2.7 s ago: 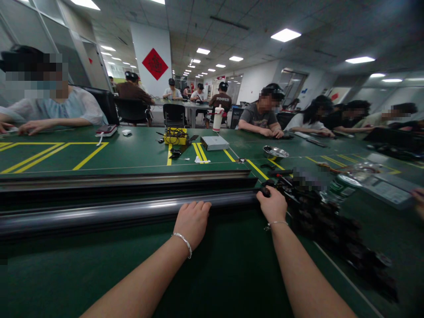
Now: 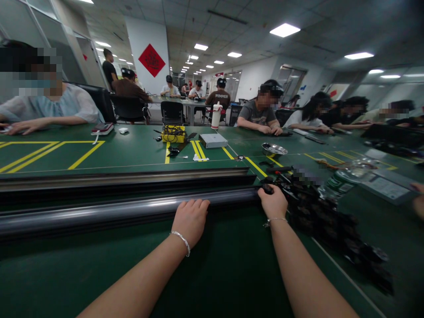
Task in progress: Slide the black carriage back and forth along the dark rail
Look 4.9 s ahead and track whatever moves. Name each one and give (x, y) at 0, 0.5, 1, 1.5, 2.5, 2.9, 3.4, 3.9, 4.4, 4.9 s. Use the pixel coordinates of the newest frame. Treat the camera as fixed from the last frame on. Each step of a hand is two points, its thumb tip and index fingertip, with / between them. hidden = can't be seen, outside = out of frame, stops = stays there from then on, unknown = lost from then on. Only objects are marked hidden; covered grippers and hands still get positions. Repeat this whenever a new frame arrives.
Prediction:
black carriage: (268, 189) (269, 189) (269, 189) (270, 189) (273, 188) (274, 189) (276, 190) stops
right hand: (261, 190)/(265, 187) (263, 190)/(267, 187) (263, 190)/(267, 187) (263, 190)/(269, 186) (267, 191)/(273, 185) (266, 191)/(272, 186) (267, 191)/(276, 189) (270, 192)/(277, 190) stops

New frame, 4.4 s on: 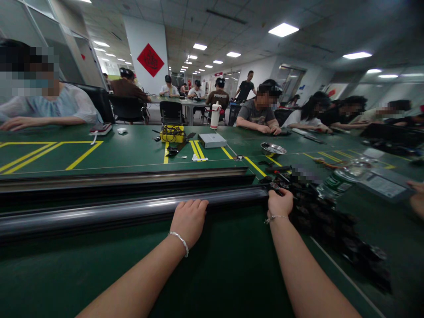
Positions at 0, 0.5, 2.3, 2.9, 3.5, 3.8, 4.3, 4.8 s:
black carriage: (277, 189) (277, 189) (275, 186) (272, 188) (268, 192) stops
left hand: (204, 212)/(207, 206) (204, 212)/(207, 206) (203, 212)/(207, 206) (205, 213)/(207, 199) (46, 201)/(38, 193) outside outside outside
right hand: (271, 191)/(278, 190) (272, 191)/(279, 189) (271, 188)/(277, 182) (251, 186)/(262, 171) (145, 209)/(154, 193) (116, 214)/(132, 195) (117, 215)/(130, 197) (117, 215)/(129, 198)

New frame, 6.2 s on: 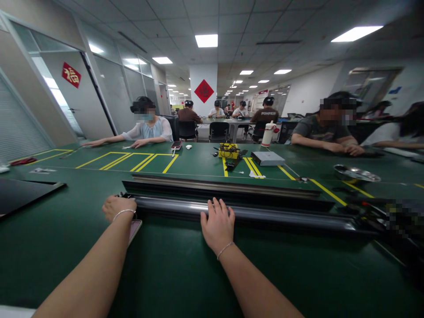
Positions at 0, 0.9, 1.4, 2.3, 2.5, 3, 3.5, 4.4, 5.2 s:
black carriage with silver fitting: (126, 199) (127, 199) (132, 198) (135, 199) (135, 199) stops
left hand: (131, 200)/(113, 198) (132, 200)/(119, 198) (137, 199)/(125, 198) (140, 201)/(129, 202) stops
right hand: (204, 212)/(208, 201) (201, 215)/(211, 200) (206, 214)/(217, 200) stops

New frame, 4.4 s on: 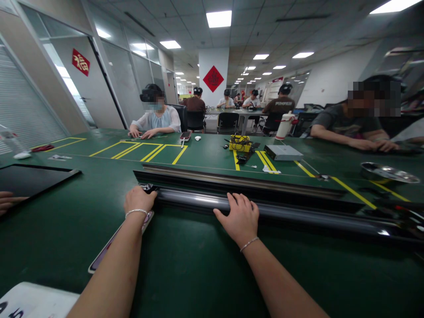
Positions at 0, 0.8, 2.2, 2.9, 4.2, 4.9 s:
black carriage with silver fitting: (148, 190) (149, 189) (158, 190) (159, 189) (162, 190) (163, 190)
left hand: (155, 191)/(145, 192) (155, 192)/(144, 192) (164, 192)/(153, 192) (165, 192)/(155, 193) (168, 192)/(158, 195) (168, 192)/(161, 197)

